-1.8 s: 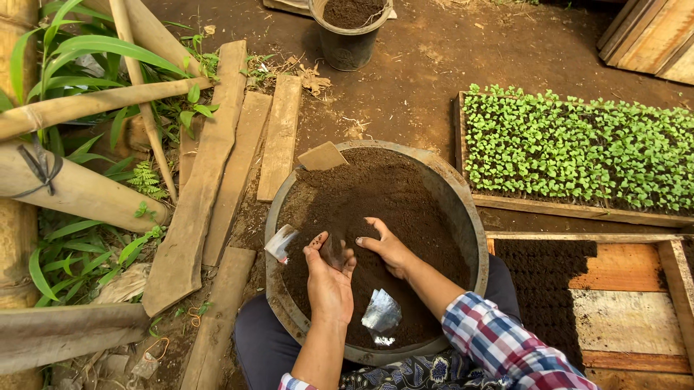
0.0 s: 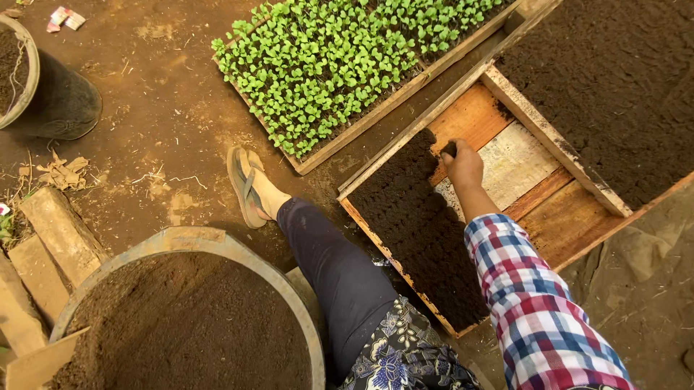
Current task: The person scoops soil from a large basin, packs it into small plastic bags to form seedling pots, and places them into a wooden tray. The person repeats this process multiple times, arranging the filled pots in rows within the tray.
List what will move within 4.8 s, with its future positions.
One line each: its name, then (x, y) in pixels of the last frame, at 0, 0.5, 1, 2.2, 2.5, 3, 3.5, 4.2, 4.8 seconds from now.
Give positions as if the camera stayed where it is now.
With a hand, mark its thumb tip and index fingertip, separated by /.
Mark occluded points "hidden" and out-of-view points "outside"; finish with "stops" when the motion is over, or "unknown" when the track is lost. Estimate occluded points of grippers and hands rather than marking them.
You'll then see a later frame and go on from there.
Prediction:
crumpled clear plastic bag: hidden hidden hidden outside outside (284, 347) stops
right hand: (442, 157)/(450, 144) (432, 160)/(440, 143) (288, 240)/(269, 211) outside outside (197, 336)/(196, 309) (93, 357)/(106, 383) outside outside/(153, 377)

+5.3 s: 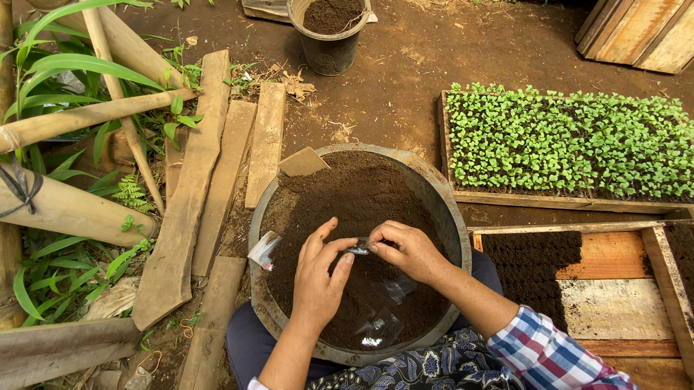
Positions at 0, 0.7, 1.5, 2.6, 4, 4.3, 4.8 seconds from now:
small clear plastic seedling bag: (359, 247) (327, 254) (359, 256) (357, 251) (392, 223) (391, 222) (376, 235)
left hand: (349, 255)/(355, 242) (321, 259)/(318, 260) (369, 260)/(364, 252) (366, 264)/(363, 257) (336, 241)/(345, 229) (341, 243)/(346, 231) (374, 246)/(380, 241)
right hand: (372, 246)/(371, 248) (355, 215)/(342, 227) (367, 185)/(357, 186) (360, 209)/(350, 217) (398, 226)/(394, 222) (407, 227)/(401, 217) (391, 238)/(388, 236)

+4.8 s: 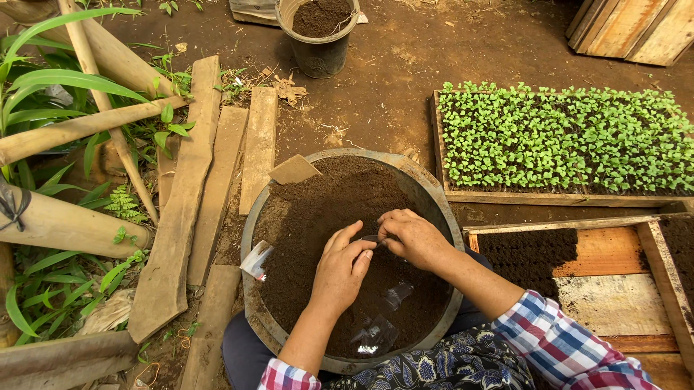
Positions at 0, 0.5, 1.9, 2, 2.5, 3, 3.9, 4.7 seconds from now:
small clear plastic seedling bag: (370, 241) (331, 259) (358, 252) (351, 252) (313, 264) (326, 260) (316, 265) (348, 251)
left hand: (368, 253)/(374, 247) (327, 265)/(323, 270) (343, 248)/(339, 231) (335, 253)/(341, 236) (284, 260)/(304, 249) (299, 257)/(317, 246) (278, 265)/(308, 250) (305, 251)/(338, 229)
right hand: (386, 243)/(383, 241) (360, 231)/(362, 220) (363, 258)/(365, 246) (352, 265)/(351, 251) (330, 251)/(329, 235) (354, 253)/(331, 244) (333, 254)/(329, 240) (350, 251)/(351, 234)

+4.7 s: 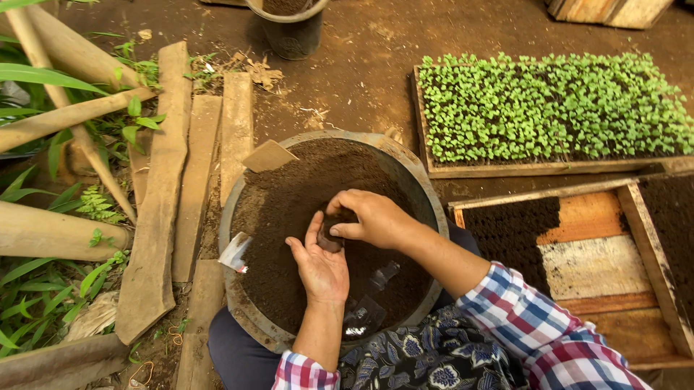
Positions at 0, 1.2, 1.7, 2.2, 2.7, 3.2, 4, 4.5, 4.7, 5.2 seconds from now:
small clear plastic seedling bag: (331, 235) (555, 223) (549, 224) hidden hidden hidden hidden hidden hidden hidden
small clear plastic seedling bag: hidden hidden hidden (350, 252) (361, 243) (342, 288) (336, 272) (308, 256) (306, 260) (311, 261)
right hand: (332, 235)/(332, 218) (552, 226)/(557, 219) (549, 227)/(552, 220) (532, 198)/(546, 183) (375, 258)/(362, 240) (354, 279)/(356, 279) (335, 263)/(342, 265) (349, 182)/(345, 168) (322, 183)/(338, 177) (338, 195)/(319, 209)

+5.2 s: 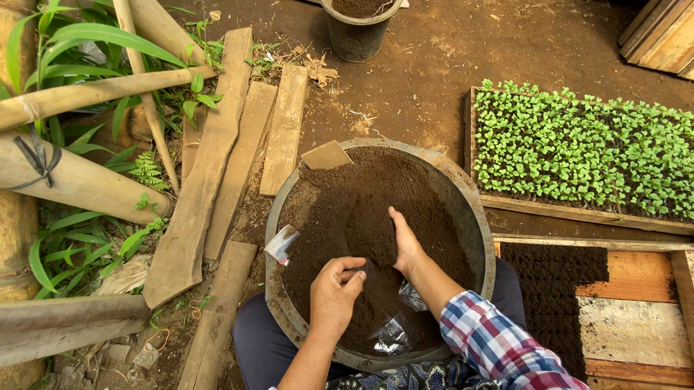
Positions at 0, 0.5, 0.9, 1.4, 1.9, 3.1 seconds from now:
small clear plastic seedling bag: (358, 271) (379, 258) (391, 253) (375, 255) (392, 255) (364, 254)
left hand: (361, 274)/(365, 265) (400, 270)/(391, 269) (399, 253)/(390, 229) (354, 250)/(368, 239) (358, 243)/(356, 226) (334, 247)/(356, 242)
right hand: (390, 208)/(367, 218) (393, 203)/(377, 211) (409, 269)/(409, 255) (385, 272)/(381, 253) (399, 252)/(401, 256) (393, 254)/(370, 239)

